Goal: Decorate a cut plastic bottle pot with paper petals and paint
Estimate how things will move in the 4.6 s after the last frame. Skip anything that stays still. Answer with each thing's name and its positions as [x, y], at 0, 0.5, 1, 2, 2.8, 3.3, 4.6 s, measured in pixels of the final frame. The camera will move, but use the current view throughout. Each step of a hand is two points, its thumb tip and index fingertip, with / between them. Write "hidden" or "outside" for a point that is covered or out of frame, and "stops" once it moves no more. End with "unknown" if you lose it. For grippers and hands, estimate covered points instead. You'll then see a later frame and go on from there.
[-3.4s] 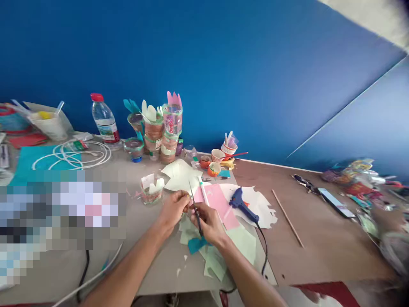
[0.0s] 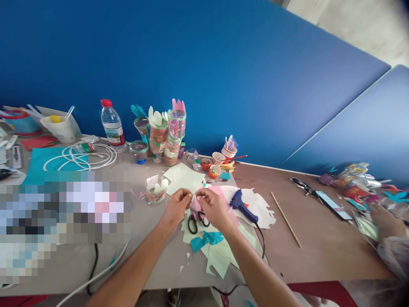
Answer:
left hand: [192, 195]/[191, 197] [193, 193]/[193, 197] [196, 197]/[194, 196] [196, 202]/[200, 200] [198, 198]/[193, 202] [193, 195]/[190, 198] [194, 194]/[190, 199]
right hand: [199, 196]/[195, 196] [199, 195]/[201, 200] [195, 196]/[197, 199] [203, 205]/[205, 207] [209, 202]/[204, 207] [196, 222]/[199, 218] [195, 220]/[192, 210]

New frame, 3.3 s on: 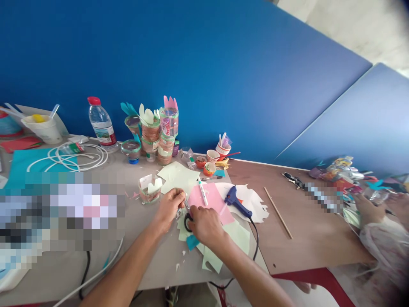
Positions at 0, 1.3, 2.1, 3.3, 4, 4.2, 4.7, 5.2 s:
black-handled scissors: [189, 215] [189, 209] [189, 209] [196, 205] [190, 209] [189, 209] [188, 209] [197, 204]
right hand: [192, 220]/[194, 216] [190, 218]/[187, 208] [191, 219]/[188, 208] [199, 209]/[197, 202] [193, 220]/[188, 207] [193, 220]/[188, 206] [191, 219]/[187, 206] [198, 210]/[196, 203]

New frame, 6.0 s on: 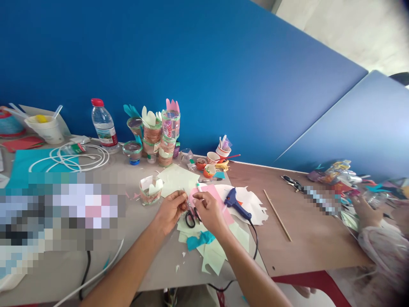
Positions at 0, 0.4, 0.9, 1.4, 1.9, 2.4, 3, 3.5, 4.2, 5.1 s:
small pale green paper petal: [188, 196] [191, 198] [184, 191] [189, 191] [193, 185] [187, 185] [176, 211] [172, 209] [176, 212] [176, 212]
cut plastic bottle pot with pale petals: [150, 191] [150, 191] [150, 191] [164, 189] [177, 186] [179, 183] [165, 180] [162, 178] [163, 177] [169, 182]
left hand: [189, 194]/[185, 198] [192, 197]/[190, 200] [156, 203]/[136, 186] unknown
right hand: [196, 200]/[192, 197] [194, 199]/[193, 202] [189, 195]/[188, 199] [192, 193]/[191, 196] [196, 188]/[194, 191] [191, 186]/[187, 192] [181, 209]/[178, 214] [177, 208]/[176, 211] [234, 202]/[232, 202] [241, 214]/[237, 201]

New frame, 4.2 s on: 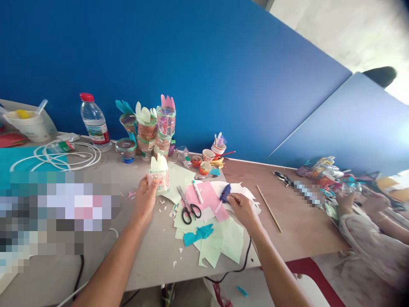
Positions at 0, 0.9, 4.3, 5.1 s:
cut plastic bottle pot with pale petals: [159, 175] [166, 179] [167, 180] [169, 182]
blue hot glue gun: [228, 195] [230, 199] [192, 199] [194, 199]
left hand: [158, 178]/[158, 176] [164, 181]/[165, 179] [164, 185]/[164, 177] [164, 184]/[165, 177]
right hand: [231, 198]/[228, 198] [237, 209]/[232, 197] [184, 209]/[187, 214] unknown

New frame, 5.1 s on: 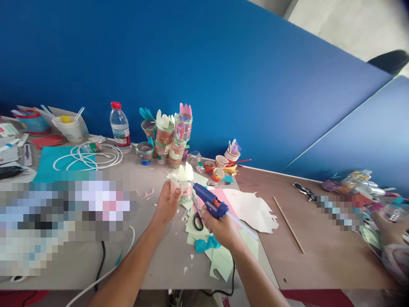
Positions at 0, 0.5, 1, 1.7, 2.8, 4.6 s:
blue hot glue gun: [206, 205] [207, 205] [212, 203] [217, 199] [214, 205] [208, 206]

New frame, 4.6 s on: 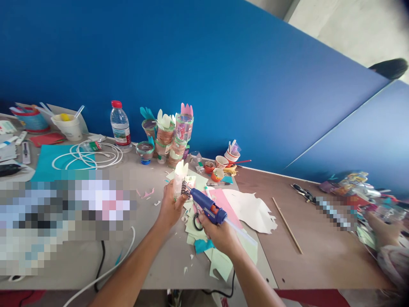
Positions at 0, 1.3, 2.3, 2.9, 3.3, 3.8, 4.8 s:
small pale green paper petal: hidden hidden [185, 212] [185, 212] [183, 211] [185, 213] [194, 184]
cut plastic bottle pot with pale petals: [182, 182] [183, 182] [175, 177] [170, 175] [163, 174] [168, 176] [179, 180]
blue hot glue gun: [208, 206] [210, 207] [235, 210] [236, 213] [236, 213] [236, 213] hidden
left hand: [187, 192]/[180, 180] [185, 191]/[179, 179] [173, 184]/[172, 178] [170, 183]/[165, 175] [167, 183]/[157, 173] [171, 184]/[162, 174] [181, 191]/[174, 177]
right hand: [200, 214]/[204, 224] [200, 213]/[203, 224] [242, 213]/[240, 202] [188, 209]/[184, 210] [186, 211]/[183, 215] [187, 211]/[185, 214] [199, 187]/[196, 184]

